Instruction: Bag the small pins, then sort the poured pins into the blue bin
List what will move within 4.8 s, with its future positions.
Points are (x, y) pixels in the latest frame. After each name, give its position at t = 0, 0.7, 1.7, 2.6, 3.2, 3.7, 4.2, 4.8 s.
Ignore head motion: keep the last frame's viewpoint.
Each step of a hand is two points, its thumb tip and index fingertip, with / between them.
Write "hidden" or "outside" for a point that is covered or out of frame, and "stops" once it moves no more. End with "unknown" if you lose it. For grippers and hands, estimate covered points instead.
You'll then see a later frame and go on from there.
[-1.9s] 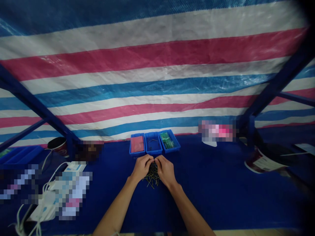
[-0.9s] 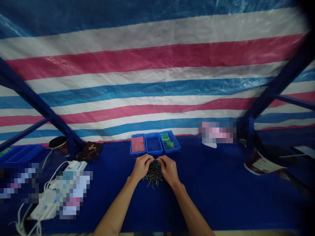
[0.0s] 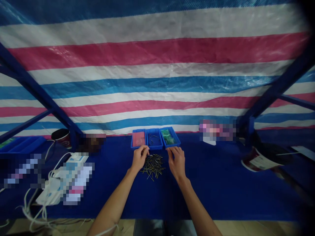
small clear plastic bag: (149, 154) (150, 155) (154, 152) stops
left hand: (148, 148)/(149, 151) (149, 149)/(150, 151) (153, 152)/(154, 152) stops
right hand: (169, 149)/(166, 150) (168, 158)/(166, 160) (159, 150)/(156, 152) (158, 154)/(154, 152) stops

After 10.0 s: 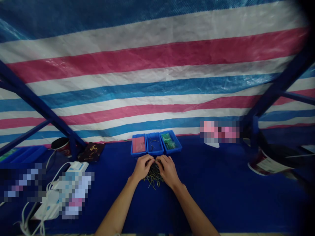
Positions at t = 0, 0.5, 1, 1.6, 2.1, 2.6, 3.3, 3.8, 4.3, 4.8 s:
right hand: (158, 160)/(156, 162) (159, 160)/(156, 162) (159, 160)/(156, 162) (157, 161)/(155, 163) (158, 159)/(160, 169) (158, 161)/(155, 163) (159, 160)/(156, 164) (159, 160)/(156, 162) (159, 160)/(155, 161) (158, 161)/(155, 160)

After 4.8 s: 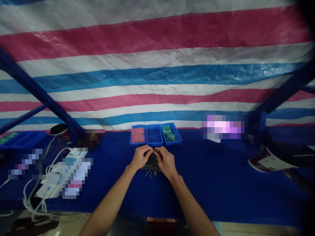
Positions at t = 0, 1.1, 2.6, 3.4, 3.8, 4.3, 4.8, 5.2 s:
right hand: (156, 151)/(154, 150) (156, 152)/(153, 154) (157, 151)/(154, 153) (156, 152)/(154, 151) (156, 151)/(154, 153) (157, 151)/(155, 154) (155, 152)/(153, 153) (156, 152)/(156, 158)

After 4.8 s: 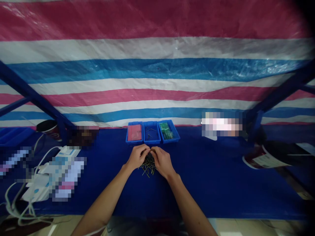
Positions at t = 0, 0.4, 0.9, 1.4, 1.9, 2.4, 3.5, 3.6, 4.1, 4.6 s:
small clear plastic bag: (150, 149) (151, 149) (152, 150) (151, 150) (153, 151) (152, 150) (164, 135) (162, 129) hidden hidden
left hand: (150, 149)/(150, 153) (151, 150)/(150, 155) (151, 150)/(149, 156) (150, 149)/(148, 156) (152, 151)/(151, 157) (151, 150)/(147, 158) (143, 142)/(143, 144) (142, 142)/(143, 144) (143, 143)/(143, 148) (145, 144)/(146, 144)
right hand: (153, 151)/(150, 152) (154, 150)/(153, 156) (154, 150)/(154, 158) (153, 151)/(150, 153) (154, 148)/(153, 157) (154, 151)/(154, 159) (165, 136)/(163, 136) (162, 130)/(161, 130) (161, 148)/(160, 150) (160, 150)/(157, 150)

